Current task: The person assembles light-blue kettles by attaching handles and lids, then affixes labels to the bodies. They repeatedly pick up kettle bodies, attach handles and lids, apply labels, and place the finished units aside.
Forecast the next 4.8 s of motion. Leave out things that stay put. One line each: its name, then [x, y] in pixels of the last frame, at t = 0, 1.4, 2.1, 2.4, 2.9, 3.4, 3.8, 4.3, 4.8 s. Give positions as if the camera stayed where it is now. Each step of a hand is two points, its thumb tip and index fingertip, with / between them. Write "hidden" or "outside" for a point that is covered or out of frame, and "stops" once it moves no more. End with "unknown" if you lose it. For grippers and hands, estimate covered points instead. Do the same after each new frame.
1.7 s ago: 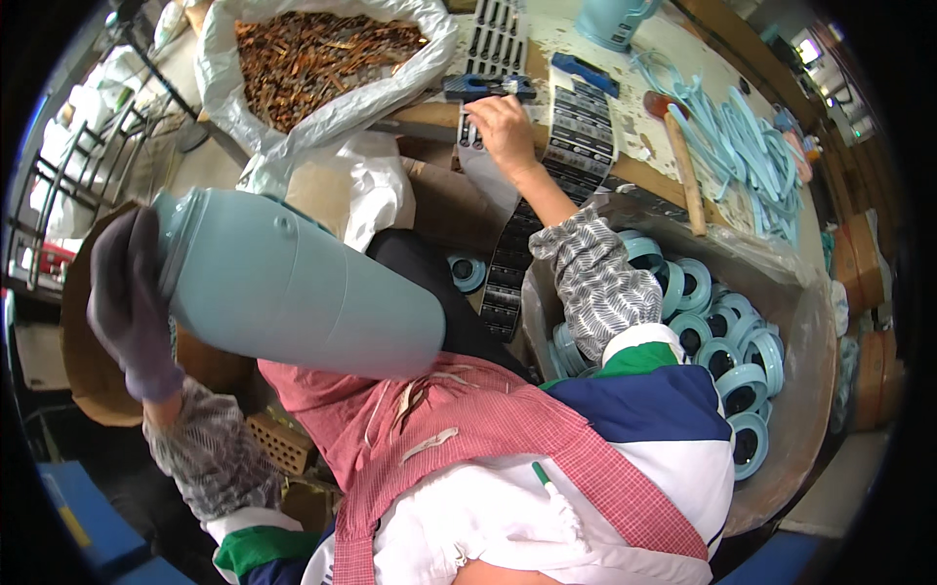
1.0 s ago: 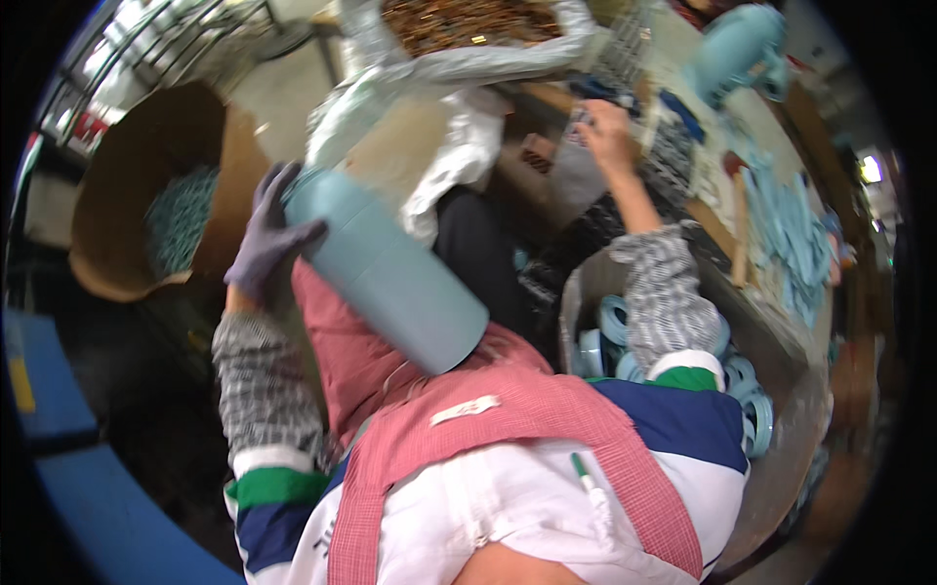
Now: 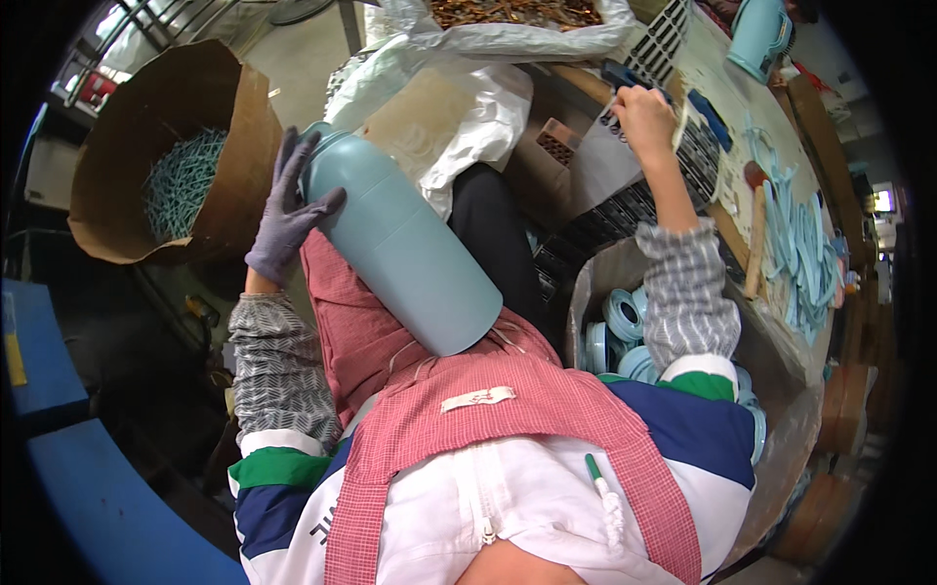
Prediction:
light-blue kettle body: [398, 241] [366, 238] [358, 183] [389, 189] [397, 314] [540, 263] [486, 257] [494, 294] [436, 335]
round light-blue base lid: hidden hidden [572, 256] [536, 130] hidden hidden hidden hidden hidden
light-blue arched handle: hidden hidden hidden hidden hidden hidden hidden [605, 68] [450, 120]
narrow black label: hidden [324, 200] [246, 205] [261, 227] hidden hidden hidden hidden hidden
white strip of narrow labels: [612, 135] [631, 125] stops
left hand: [340, 194]/[322, 140] [301, 119]/[303, 114] [197, 196]/[230, 182] [240, 235]/[273, 219] [324, 486]/[314, 476] [477, 262]/[487, 256] [409, 260]/[418, 242] [511, 423]/[475, 368] [366, 258]/[378, 240]
right hand: [608, 109]/[615, 104] [600, 242]/[599, 228] [583, 269]/[575, 225] [517, 188]/[535, 142] [424, 228]/[411, 231] [780, 209]/[768, 202] [811, 225]/[803, 232] [654, 156]/[614, 175] [487, 230]/[480, 224]

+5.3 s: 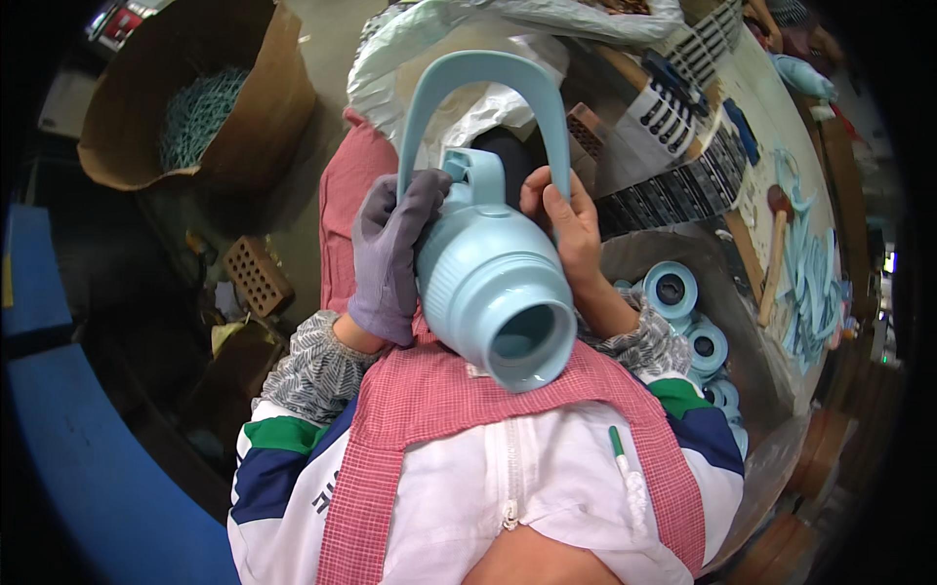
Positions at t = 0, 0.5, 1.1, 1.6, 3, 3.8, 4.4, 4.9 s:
light-blue kettle body: [490, 278] [466, 268] [365, 171] [467, 225] [451, 276] [468, 236] [409, 228] [410, 229]
round light-blue base lid: hidden hidden [509, 107] [573, 161] hidden [593, 267] [586, 296] hidden
light-blue arched handle: [483, 67] [532, 142] [452, 252] [418, 302] [454, 313] [438, 244] [423, 179] [443, 186]
copper trim strip: hidden hidden hidden hidden hidden [407, 128] [411, 245] [409, 274]
left hand: [414, 189]/[434, 188] [453, 168]/[470, 147] [361, 162]/[374, 151] [382, 227]/[384, 184] [414, 189]/[407, 198] [397, 169]/[388, 143] [399, 307]/[380, 227] [391, 304]/[393, 260]
right hand: [548, 190]/[527, 185] [573, 185]/[560, 128] [603, 29]/[599, 24] outside [436, 195]/[439, 189] [438, 112]/[447, 110] [431, 263]/[431, 248] [422, 299]/[424, 278]

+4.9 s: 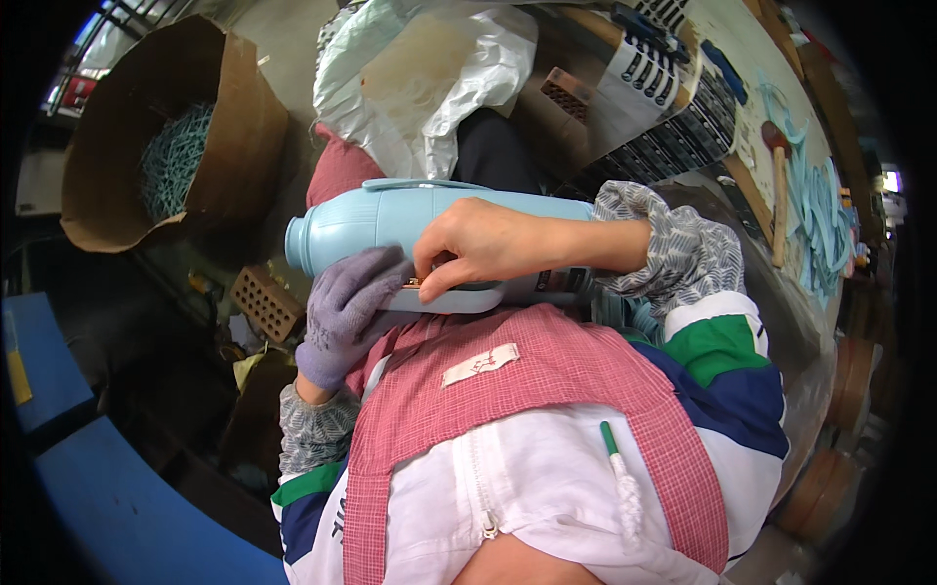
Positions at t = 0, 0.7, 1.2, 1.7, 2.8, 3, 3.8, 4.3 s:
light-blue kettle body: [407, 234] [571, 226] [795, 28] [746, 3] stops
light-blue kettle body: hidden hidden hidden hidden [335, 462] [246, 376] [434, 138] [445, 134]
round light-blue base lid: hidden hidden [750, 53] [733, 16] hidden hidden hidden hidden
light-blue arched handle: [432, 184] [561, 291] hidden hidden hidden hidden hidden hidden
square black-and-white label: hidden hidden hidden hidden [649, 103] [552, 103] [482, 233] [472, 241]
left hand: [403, 314]/[396, 270] [376, 89]/[386, 33] [415, 115]/[429, 92] [414, 146]/[421, 131] [345, 421]/[334, 423] [272, 396]/[264, 394] [427, 193]/[419, 147] [447, 200]/[465, 160]
right hand: [433, 304]/[431, 282] [606, 168]/[601, 148] [811, 42]/[815, 53] [717, 65]/[716, 60] [668, 91]/[660, 83] [577, 84]/[561, 68] [484, 215]/[472, 174] [474, 223]/[476, 179]

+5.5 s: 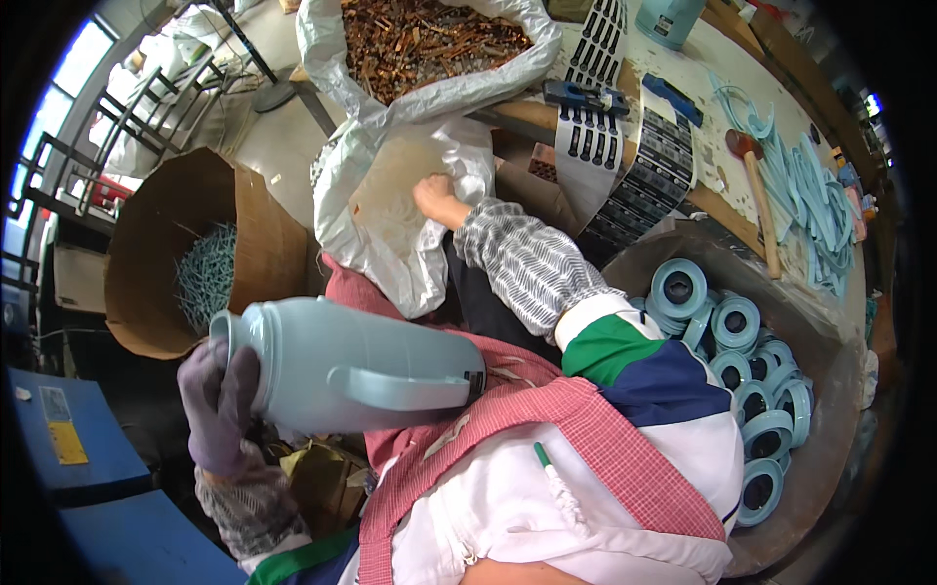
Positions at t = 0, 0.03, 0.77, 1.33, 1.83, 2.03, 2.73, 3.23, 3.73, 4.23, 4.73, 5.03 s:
light-blue kettle body: [351, 366] [347, 367] [375, 233] [433, 235] [449, 287] [444, 270] [389, 280] [399, 312] [397, 318] [404, 317] [382, 345] [380, 392]
narrow black label: hidden hidden hidden hidden hidden hidden [574, 118] [480, 193] [363, 299] [367, 295] hidden hidden
white strip of narrow labels: [590, 139] [590, 139] [590, 139] [590, 139] [590, 139] [590, 139] [578, 131] [597, 113] stops
left hand: [237, 353]/[227, 329] [231, 359]/[219, 335] [383, 223]/[348, 159] [464, 251]/[444, 160] [460, 292]/[467, 226] [421, 284]/[443, 233] [265, 170]/[270, 162] [326, 262]/[312, 223] [343, 278]/[336, 244] [359, 299]/[341, 242] [344, 282]/[332, 263] [331, 366]/[329, 358]
right hand: [420, 198]/[421, 194] [420, 198]/[421, 195] [503, 144]/[487, 157] [464, 219]/[446, 211] [480, 289]/[471, 276] [547, 132]/[550, 136] [572, 111]/[573, 100] [535, 165]/[539, 158] [372, 289]/[378, 285] [376, 288]/[391, 274] [369, 200]/[364, 198] [429, 86]/[425, 80]

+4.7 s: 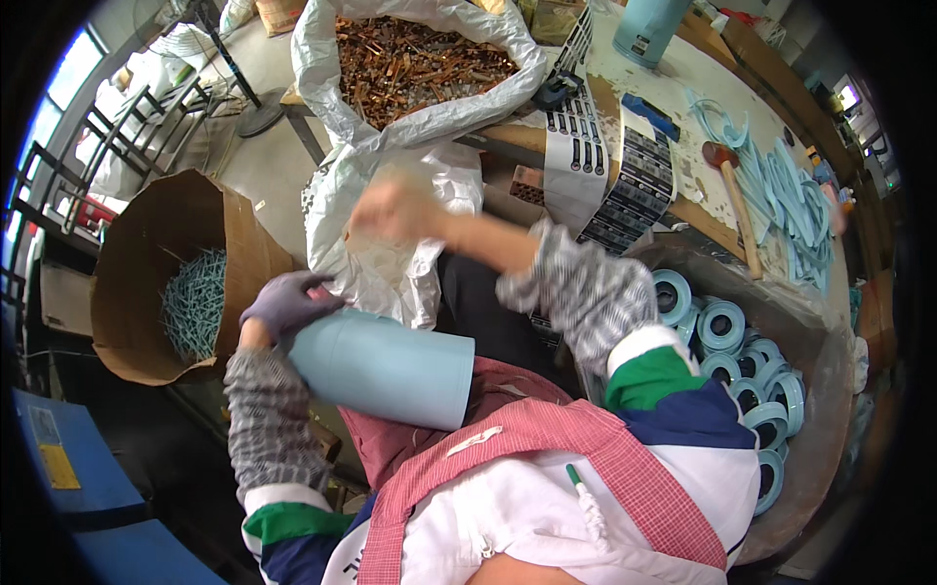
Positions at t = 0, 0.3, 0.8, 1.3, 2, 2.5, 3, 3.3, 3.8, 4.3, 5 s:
light-blue kettle body: [378, 369] [377, 416] [462, 375] [453, 389] [449, 364] [433, 363] [427, 362] [431, 357] [398, 384] [398, 390] [527, 329]
square black-and-white label: hidden hidden hidden hidden [521, 305] [519, 350] [520, 355] [509, 333] [518, 375] [516, 378] hidden
copper trim strip: hidden hidden [393, 258] [399, 334] [425, 344] [411, 354] [396, 365] [386, 373] hidden hidden hidden
copper trim strip: hidden hidden hidden hidden hidden hidden hidden [376, 269] [416, 399] [413, 427] hidden
left hand: [339, 307]/[325, 287] [327, 392]/[323, 384] [403, 350]/[403, 337] [396, 356]/[400, 337] [402, 356]/[393, 338] [390, 407]/[383, 372] [383, 404]/[378, 374] [359, 322]/[353, 291] [411, 429]/[398, 402] [419, 448]/[385, 415] [383, 304]/[383, 270]
right hand: [364, 223]/[359, 222] [418, 111]/[413, 105] [415, 257]/[415, 240] [420, 326]/[422, 318] [397, 115]/[390, 108] [382, 138]/[372, 129] [402, 86]/[407, 80] [374, 259]/[368, 262] [426, 406]/[420, 397] [435, 431]/[431, 418] [544, 257]/[526, 246]

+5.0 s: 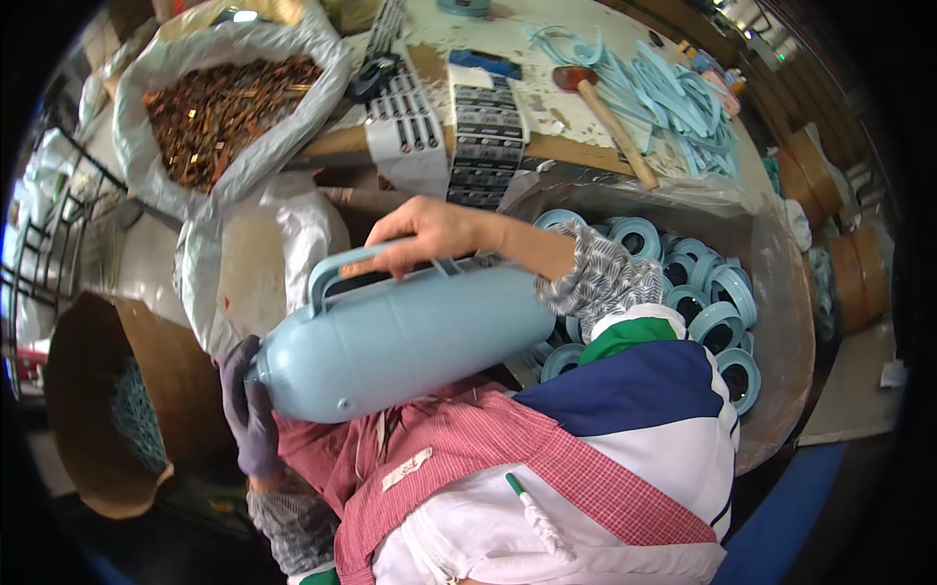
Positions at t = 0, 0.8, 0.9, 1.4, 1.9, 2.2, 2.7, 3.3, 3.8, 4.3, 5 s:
light-blue kettle body: [403, 339] [409, 199] [411, 199] [395, 217] [256, 353] [233, 402] [258, 369] [265, 382] [303, 371] [315, 388] [341, 442]
round light-blue base lid: hidden [563, 220] [563, 220] [563, 234] [436, 395] [423, 429] [243, 306] [361, 297] hidden hidden hidden
light-blue arched handle: hidden hidden hidden hidden hidden hidden hidden hidden hidden [614, 23] [210, 296]
wooden-handled mallet: [608, 120] [406, 84] [420, 54] [596, 102] stops
narrow black label: hidden [356, 253] [356, 253] hidden hidden hidden [225, 454] hidden hidden hidden hidden
copper trim strip: hidden hidden hidden hidden [173, 337] [157, 405] hidden hidden hidden hidden hidden
left hand: [258, 370]/[248, 335] [274, 192]/[264, 165] [270, 196]/[263, 164] [236, 219]/[253, 225] [174, 450]/[189, 425] [189, 514]/[191, 488] [222, 456]/[231, 437] [201, 453]/[192, 418] [211, 401]/[196, 365] [334, 444]/[319, 444] [224, 463]/[230, 415]
right hand: [393, 260]/[374, 253] [410, 100]/[412, 77] [422, 99]/[421, 74] [560, 216]/[566, 203] [473, 386]/[431, 371] [451, 426]/[407, 419] [302, 351]/[267, 310] [321, 274]/[318, 281] [637, 96]/[637, 107] [594, 35]/[591, 39] [306, 338]/[289, 346]

